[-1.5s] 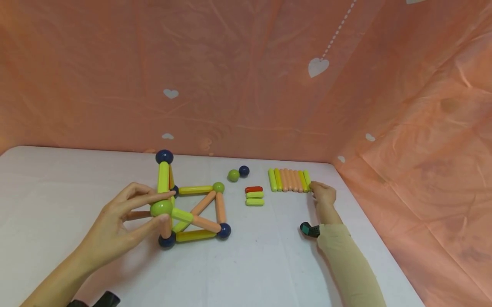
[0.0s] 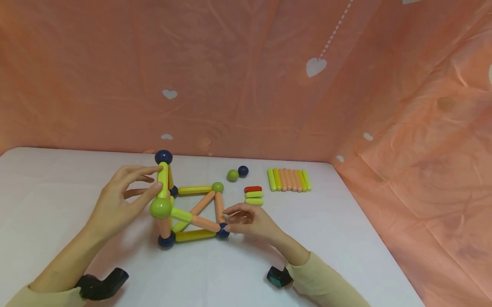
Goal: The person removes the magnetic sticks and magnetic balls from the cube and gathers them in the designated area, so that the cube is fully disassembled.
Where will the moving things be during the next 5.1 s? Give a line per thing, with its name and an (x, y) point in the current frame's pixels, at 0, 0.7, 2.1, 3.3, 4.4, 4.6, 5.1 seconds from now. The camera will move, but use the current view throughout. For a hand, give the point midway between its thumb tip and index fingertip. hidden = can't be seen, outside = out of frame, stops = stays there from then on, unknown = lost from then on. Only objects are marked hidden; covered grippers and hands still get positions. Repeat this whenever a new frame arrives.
magnetic stick-and-ball cube frame: (188, 209) (188, 209) (191, 217) stops
green magnetic ball: (161, 208) (167, 214) (225, 208) stops
long peach magnetic stick: (165, 228) (170, 233) (221, 225) (224, 226) hidden hidden hidden
long lime magnetic stick: (163, 180) (164, 187) (191, 209) (197, 210) stops
short lime magnetic stick: (181, 215) (188, 218) (219, 198) (224, 196) (217, 201) stops
long peach magnetic stick: (205, 223) (211, 222) (217, 192) stops
left hand: (159, 177) (159, 162) (172, 211) (183, 214) stops
right hand: (222, 221) (221, 225) (226, 198) (222, 210) (220, 209) stops

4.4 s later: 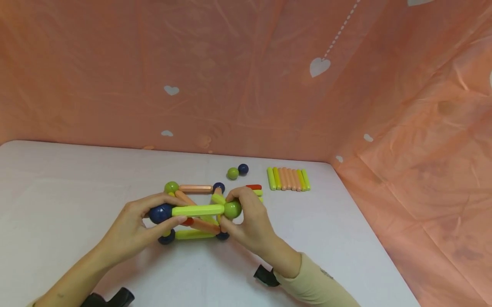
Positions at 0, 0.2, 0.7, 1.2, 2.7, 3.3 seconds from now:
green magnetic ball: (232, 209) (232, 208) (231, 207) (230, 207) (234, 207) (256, 190)
short lime magnetic stick: (219, 200) (219, 199) (219, 199) (219, 200) hidden (179, 225)
long peach magnetic stick: (218, 192) (218, 192) (217, 192) (218, 193) (204, 196) (206, 196)
right hand: (222, 208) (220, 206) (219, 205) (220, 206) (220, 210) (244, 189)

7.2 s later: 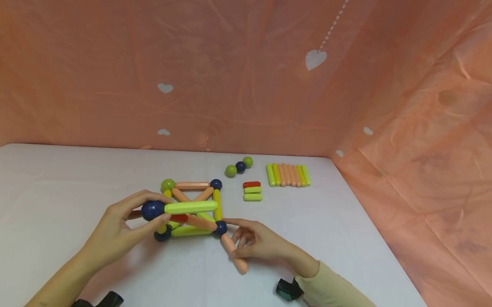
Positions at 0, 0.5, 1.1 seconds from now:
long peach magnetic stick: (234, 253) (239, 248) (244, 224)
right hand: (224, 238) (228, 236) (237, 212)

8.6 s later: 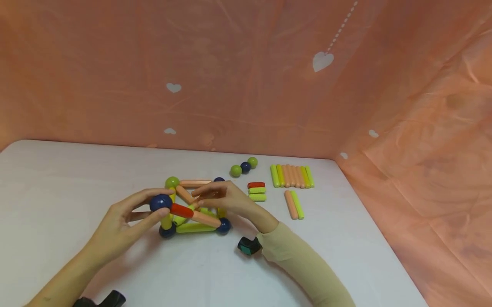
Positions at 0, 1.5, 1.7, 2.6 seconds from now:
short lime magnetic stick: (180, 219) (219, 188) (236, 193) (256, 205)
right hand: (194, 201) (217, 190) (234, 194) (252, 200)

